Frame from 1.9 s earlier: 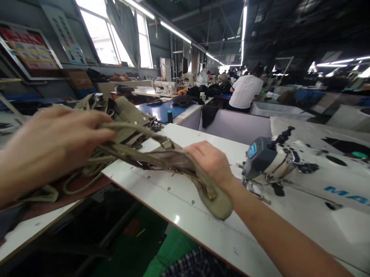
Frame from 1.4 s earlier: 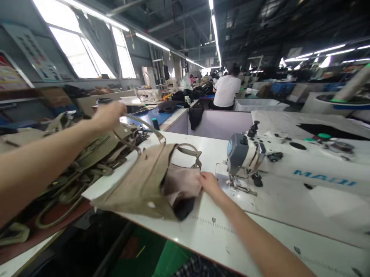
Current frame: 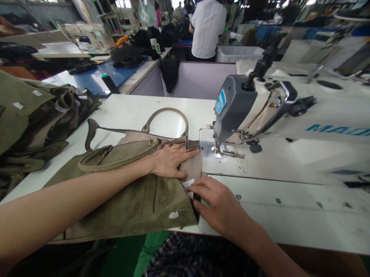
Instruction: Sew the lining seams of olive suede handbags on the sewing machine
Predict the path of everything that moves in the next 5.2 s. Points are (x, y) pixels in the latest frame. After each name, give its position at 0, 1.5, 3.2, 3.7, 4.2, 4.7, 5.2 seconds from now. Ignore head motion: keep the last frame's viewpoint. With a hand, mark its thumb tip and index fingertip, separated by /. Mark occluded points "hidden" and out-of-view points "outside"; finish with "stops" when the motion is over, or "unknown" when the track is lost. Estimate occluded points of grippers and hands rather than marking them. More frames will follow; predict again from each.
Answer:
olive suede handbag with beige lining: (130, 189) (127, 189) (158, 180) (152, 174) (161, 194) (165, 194) (166, 196)
left hand: (186, 175)/(199, 151) (197, 150)/(189, 146) (209, 139)/(208, 137) unknown
right hand: (196, 196)/(185, 194) (187, 224)/(183, 218) (228, 204)/(210, 203) (222, 200)/(208, 197) (227, 221)/(208, 214) (231, 233)/(215, 226) (225, 243)/(209, 234)

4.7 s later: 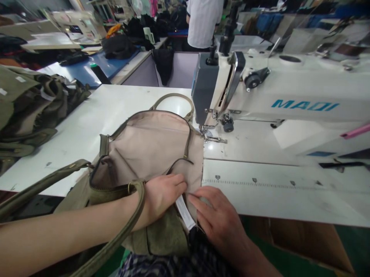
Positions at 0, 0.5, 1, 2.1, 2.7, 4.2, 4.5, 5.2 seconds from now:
olive suede handbag with beige lining: (145, 173) (144, 174) (144, 174) (146, 166) (154, 143) (155, 124) (147, 135) (132, 155)
left hand: (176, 198)/(180, 197) (172, 192)/(194, 183) (174, 198)/(196, 190) (190, 180)/(201, 173) (191, 169)/(182, 171) (152, 145)/(167, 143) unknown
right hand: (201, 204)/(188, 199) (195, 211)/(183, 206) (200, 217)/(188, 212) (206, 197)/(194, 196) (202, 172)/(194, 170) (170, 169)/(174, 162) unknown

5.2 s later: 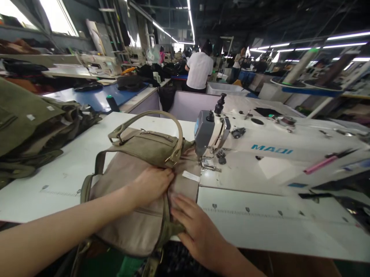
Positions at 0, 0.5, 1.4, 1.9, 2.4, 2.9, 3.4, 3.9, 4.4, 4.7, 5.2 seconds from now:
olive suede handbag with beige lining: (139, 181) (143, 182) (148, 176) (153, 175) (152, 172) (157, 164) (162, 152) (163, 144) (105, 173) (91, 192) (93, 195)
left hand: (168, 183)/(171, 182) (174, 184)/(192, 175) (188, 174)/(200, 168) (174, 222)/(188, 196) (174, 206)/(192, 201) (180, 194)/(196, 188) (183, 175)/(194, 174) (176, 162)/(190, 155) (123, 198)/(102, 217) (151, 145)/(153, 151) (152, 166)/(147, 164)
right hand: (176, 230)/(169, 213) (190, 218)/(179, 215) (201, 197)/(191, 196) (200, 203)/(191, 206) (204, 211)/(192, 207) (204, 196)/(194, 191) (205, 186)/(196, 173) (205, 185)/(199, 173) (166, 176)/(157, 176) (177, 176)/(168, 170) (159, 218)/(149, 202)

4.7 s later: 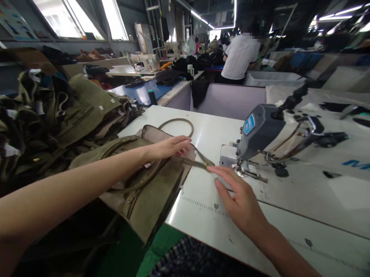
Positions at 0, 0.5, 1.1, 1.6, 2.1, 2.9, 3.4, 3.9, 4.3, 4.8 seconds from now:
olive suede handbag with beige lining: (142, 177) (140, 177) (145, 174) (148, 191) (152, 193) (151, 194) (152, 193) (150, 195) (150, 196) (187, 159)
left hand: (191, 140)/(192, 146) (187, 160)/(183, 157) (179, 139)/(175, 138) (202, 160)/(199, 157) (209, 167)/(202, 160) (210, 167)/(205, 160) stops
right hand: (221, 178)/(209, 169) (195, 216)/(187, 197) (181, 217)/(177, 228) (196, 238)/(183, 229) (203, 246)/(184, 232) (212, 231)/(211, 213) (210, 235)/(198, 230) (205, 245)/(194, 230) (210, 236)/(197, 227) (237, 194)/(224, 190)

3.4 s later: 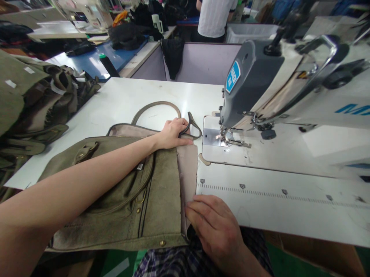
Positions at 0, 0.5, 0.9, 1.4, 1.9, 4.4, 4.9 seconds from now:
olive suede handbag with beige lining: (123, 189) (122, 190) (121, 191) (161, 140) (159, 175) (158, 202) (158, 202)
right hand: (196, 216)/(183, 213) (192, 223)/(180, 212) (195, 217)/(183, 209) (221, 167)/(208, 165) (233, 196)/(216, 190) (236, 205)/(229, 200) (230, 207)/(224, 207)

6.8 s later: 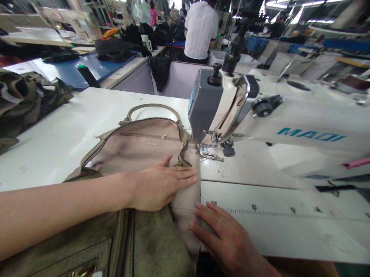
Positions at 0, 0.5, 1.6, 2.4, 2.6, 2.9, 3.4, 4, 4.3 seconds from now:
olive suede handbag with beige lining: (127, 204) (128, 183) (124, 183) (128, 200) (125, 199) (126, 201) (127, 182) (129, 175) (127, 180)
left hand: (174, 195)/(199, 182) (179, 199)/(195, 181) outside/(175, 254) (166, 181)/(163, 176) (167, 190)/(195, 178) (170, 190)/(194, 176) (164, 267)/(189, 221) (151, 241)/(183, 208) (163, 240)/(181, 214)
right hand: (205, 234)/(192, 226) (202, 207)/(190, 201) (201, 191)/(185, 183) (186, 243)/(182, 260) (181, 251)/(177, 260) (197, 238)/(184, 243) (198, 220)/(186, 221) (197, 224)/(185, 219) (199, 224)/(187, 220)

